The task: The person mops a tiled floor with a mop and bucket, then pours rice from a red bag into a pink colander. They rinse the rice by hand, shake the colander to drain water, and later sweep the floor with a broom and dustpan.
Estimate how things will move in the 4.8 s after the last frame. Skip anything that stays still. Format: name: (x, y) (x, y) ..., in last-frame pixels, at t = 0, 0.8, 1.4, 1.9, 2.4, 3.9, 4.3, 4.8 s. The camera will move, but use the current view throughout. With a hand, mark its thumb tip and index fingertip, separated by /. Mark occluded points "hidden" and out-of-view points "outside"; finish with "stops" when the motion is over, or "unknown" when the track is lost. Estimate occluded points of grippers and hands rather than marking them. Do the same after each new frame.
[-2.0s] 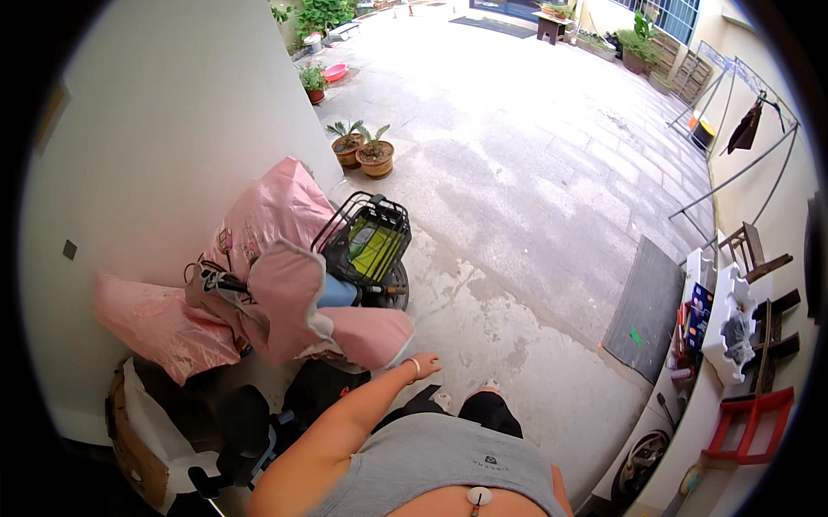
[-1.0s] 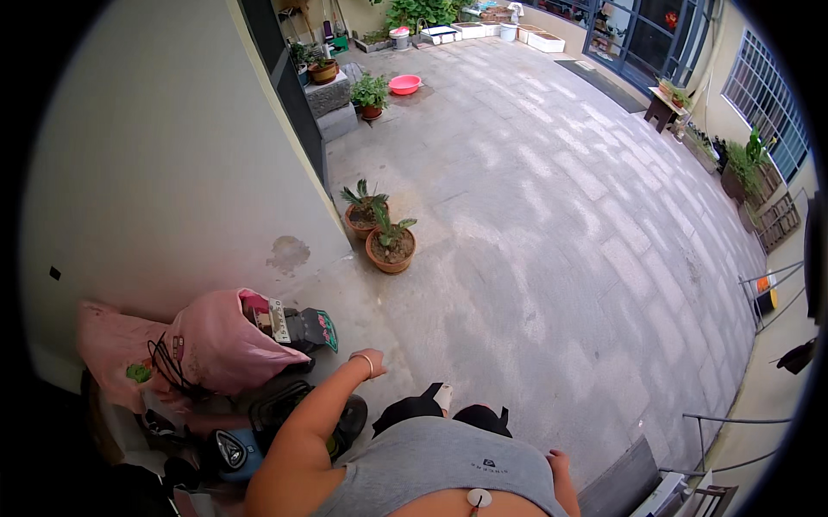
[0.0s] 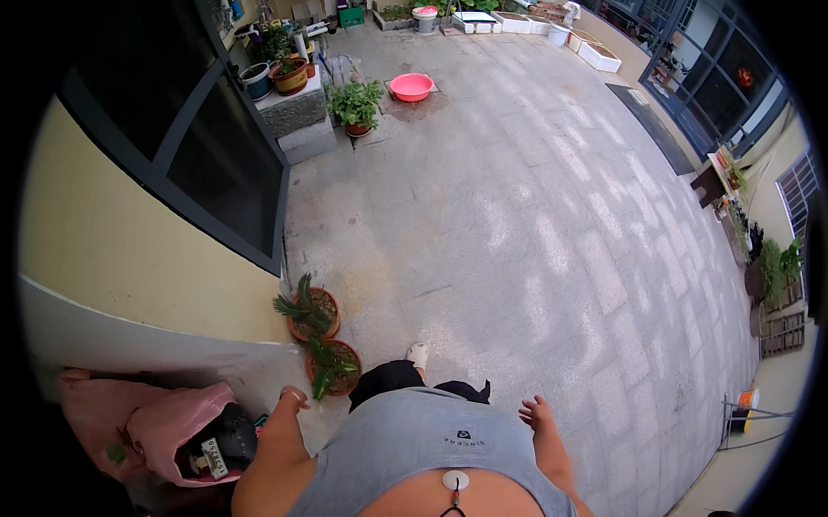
blue broom with metal handle: hidden (331, 67) (331, 67) (331, 67) (335, 65) (453, 11) (480, 6) (488, 4)
left hand: (305, 393)/(304, 395) (343, 243)/(339, 250) (384, 76)/(378, 77) (359, 52)/(348, 58) (323, 57)/(312, 57) outside outside outside
right hand: (526, 403)/(533, 397) (548, 169)/(547, 167) (525, 135)/(524, 139) (486, 61)/(486, 64) (468, 38)/(470, 42) (453, 4)/(449, 5) (472, 2)/(472, 1) outside

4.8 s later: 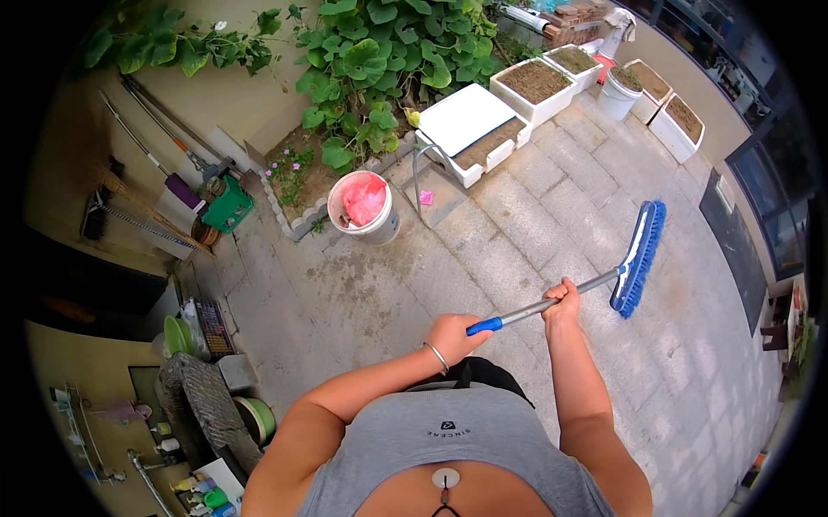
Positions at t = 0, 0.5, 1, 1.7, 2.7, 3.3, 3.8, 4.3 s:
blue broom with metal handle: (585, 287) (590, 308) (553, 414) (472, 469) outside outside outside outside
gray long-handled dustpan: (435, 193) (435, 193) (431, 190) (438, 209) (625, 359) (663, 453) (634, 507) outside
left hand: (491, 334)/(481, 330) (448, 181)/(436, 161) (428, 171)/(426, 163) (437, 165)/(427, 160) (667, 384)/(667, 375) (688, 483)/(690, 480) outside outside
right hand: (561, 278)/(561, 288) (564, 295)/(561, 298) (541, 420)/(534, 418) (483, 452)/(480, 451) outside outside outside outside

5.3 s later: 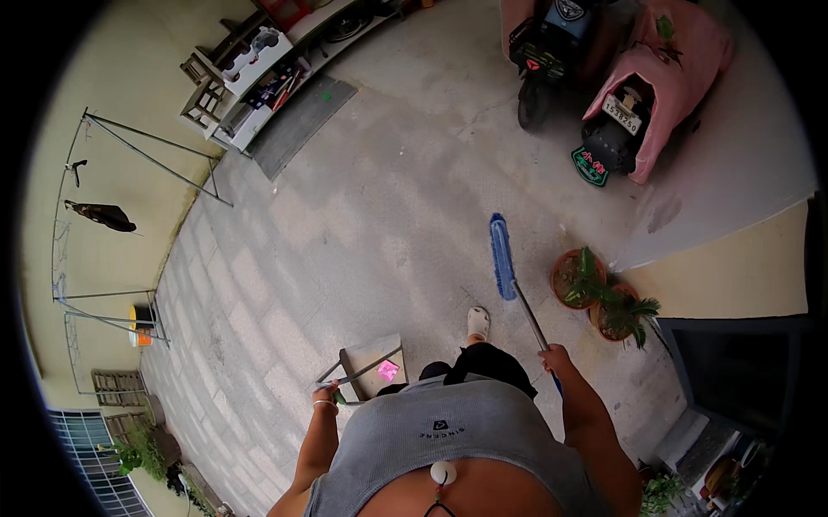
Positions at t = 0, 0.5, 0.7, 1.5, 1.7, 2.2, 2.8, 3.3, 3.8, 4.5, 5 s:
blue broom with metal handle: (519, 293) (494, 177) (511, 171) (469, 30) (472, 10) (517, 11) outside outside outside outside outside
gray long-handled dustpan: (370, 370) (343, 273) (345, 220) (365, 63) (371, 54) outside outside outside outside outside outside
left hand: (334, 379)/(332, 384) (320, 264)/(317, 267) (328, 203)/(326, 207) (356, 60)/(351, 62) (369, 48)/(364, 52) outside outside outside outside outside outside
right hand: (537, 354)/(541, 357) (514, 210)/(518, 216) (521, 195)/(525, 198) (475, 43)/(476, 46) (479, 23)/(480, 25) (511, 16)/(511, 17) outside outside outside outside outside

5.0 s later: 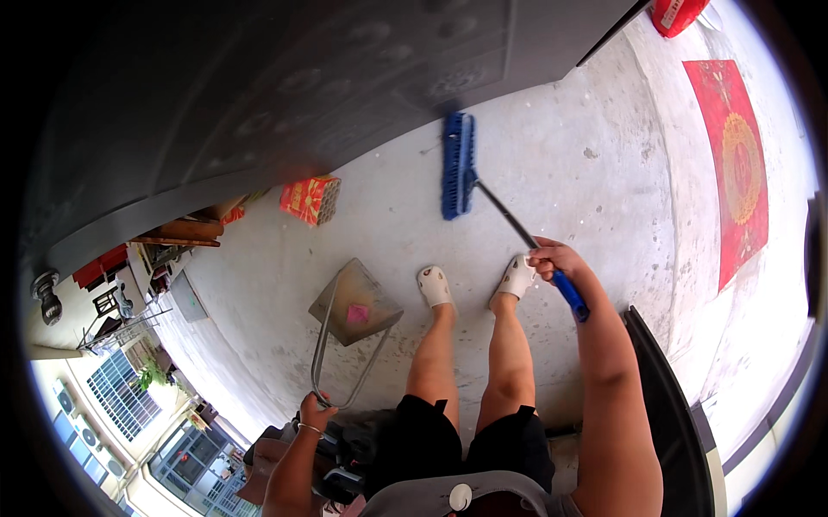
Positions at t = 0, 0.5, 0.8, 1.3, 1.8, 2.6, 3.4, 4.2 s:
blue broom with metal handle: (490, 198) (511, 242) (442, 272) (604, 243) (627, 183) (687, 192) (697, 204) (672, 235)
gray long-handled dustpan: (353, 313) (388, 321) (394, 345) (387, 343) (479, 250) (591, 175) (587, 179) (597, 188)
left hand: (336, 410)/(325, 398) (364, 427)/(354, 416) (358, 425)/(350, 415) (353, 402)/(346, 397) (417, 350)/(406, 336) (544, 253)/(531, 224) (532, 243)/(513, 212) (551, 235)/(530, 207)
right hand: (533, 252)/(529, 242) (534, 325)/(532, 308) (475, 311)/(475, 295) (602, 302)/(607, 290) (650, 234)/(641, 222) (701, 258)/(693, 244) (684, 258)/(690, 246) (659, 315)/(668, 295)

